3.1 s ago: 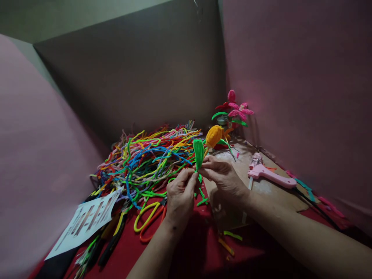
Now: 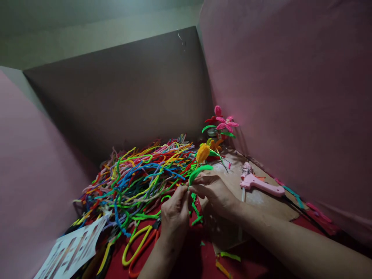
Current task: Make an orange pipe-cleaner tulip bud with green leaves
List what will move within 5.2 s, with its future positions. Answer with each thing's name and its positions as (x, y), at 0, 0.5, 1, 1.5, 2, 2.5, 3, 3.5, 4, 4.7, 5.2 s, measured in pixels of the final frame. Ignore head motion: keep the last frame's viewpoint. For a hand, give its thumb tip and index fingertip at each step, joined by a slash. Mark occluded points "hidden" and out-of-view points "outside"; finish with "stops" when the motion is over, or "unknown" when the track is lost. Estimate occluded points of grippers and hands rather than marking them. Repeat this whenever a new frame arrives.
left hand: (190, 194)/(194, 194) (191, 195)/(193, 204) (192, 193)/(195, 195) (194, 192)/(196, 194) (192, 192)/(193, 200) (195, 194)/(197, 194) (192, 195)/(196, 199) (193, 194)/(195, 195) (193, 196)/(195, 202) (193, 192)/(194, 200) (196, 194)/(198, 194)
right hand: (190, 188)/(194, 192) (193, 192)/(188, 193) (190, 187)/(192, 192) (193, 187)/(193, 189) (191, 191)/(193, 194) (192, 187)/(192, 187) (194, 191)/(190, 192) (190, 186)/(191, 192) (194, 195)/(193, 194) (191, 190)/(195, 194) (194, 187)/(195, 190)

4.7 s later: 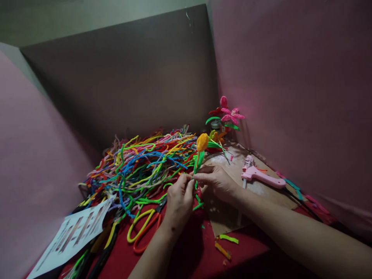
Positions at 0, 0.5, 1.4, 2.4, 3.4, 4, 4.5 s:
right hand: (195, 177)/(197, 181) (197, 175)/(198, 177) (196, 173)/(200, 181) (196, 175)/(202, 180) (196, 175)/(197, 177) (194, 177)/(190, 176) (194, 176)/(198, 179)

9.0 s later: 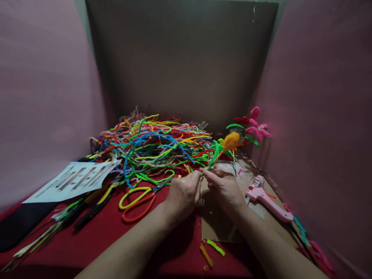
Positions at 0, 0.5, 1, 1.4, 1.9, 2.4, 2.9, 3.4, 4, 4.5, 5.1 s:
orange pipe-cleaner tulip with green leaf: (217, 157) (216, 157) (215, 157) (218, 154) (201, 159) (195, 162) (198, 166) (214, 158) stops
left hand: (201, 180)/(202, 185) (205, 177)/(208, 178) (204, 176)/(205, 185) (206, 174)/(208, 186) (204, 176)/(196, 181) (203, 179)/(198, 184) (201, 187)/(194, 196) (204, 175)/(198, 176) (198, 176)/(200, 180) (202, 176)/(198, 181) (201, 178)/(200, 183)
right hand: (204, 172)/(203, 175) (205, 174)/(200, 170) (204, 173)/(201, 175) (205, 172)/(203, 175) (195, 182)/(196, 192) (194, 188)/(198, 196) (195, 199)/(199, 208) (204, 172)/(200, 174) (200, 175)/(196, 177) (201, 175)/(202, 177) (203, 176)/(205, 176)

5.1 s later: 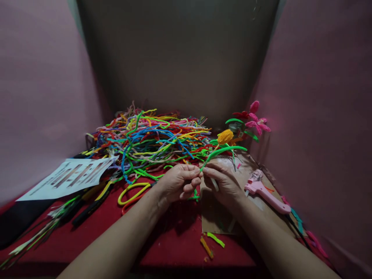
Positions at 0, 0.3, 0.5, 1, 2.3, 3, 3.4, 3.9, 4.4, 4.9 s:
left hand: (201, 172)/(200, 177) (203, 169)/(204, 178) (203, 168)/(203, 172) (199, 172)/(200, 179) (203, 170)/(205, 173) (207, 177)/(209, 186) (208, 174)/(203, 167) (198, 172)/(201, 178) (204, 170)/(203, 175) (206, 169)/(205, 179)
right hand: (203, 170)/(204, 170) (204, 170)/(203, 171) (205, 168)/(207, 170) (203, 168)/(203, 168) (210, 165)/(212, 165) (211, 164)/(211, 164) (209, 165)/(212, 167) (201, 170)/(201, 169) (203, 169)/(203, 171) (206, 170)/(204, 167)

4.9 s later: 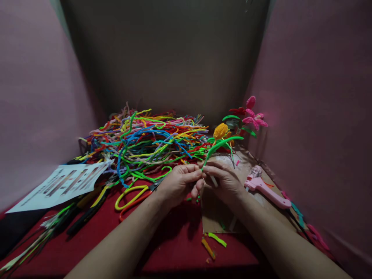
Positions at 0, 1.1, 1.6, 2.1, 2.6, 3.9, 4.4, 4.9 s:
orange pipe-cleaner tulip with green leaf: (213, 148) (216, 148) (215, 149) (215, 151) (212, 147) (194, 157) (195, 156) (192, 160)
roll of green floral tape: (213, 181) (211, 183) (212, 181) (210, 182) (211, 180) (207, 193) (206, 190) (204, 199)
left hand: (204, 169)/(204, 179) (202, 169)/(203, 177) (203, 170)/(202, 177) (197, 175)/(198, 178) (203, 170)/(202, 178) (200, 171)/(195, 180) (203, 172)/(197, 178) (200, 174)/(191, 183)
right hand: (204, 170)/(202, 167) (202, 170)/(203, 169) (203, 170)/(202, 168) (200, 170)/(201, 171) (202, 169)/(200, 168) (196, 184)/(201, 187) (195, 182)/(200, 186) (193, 189)/(195, 192)

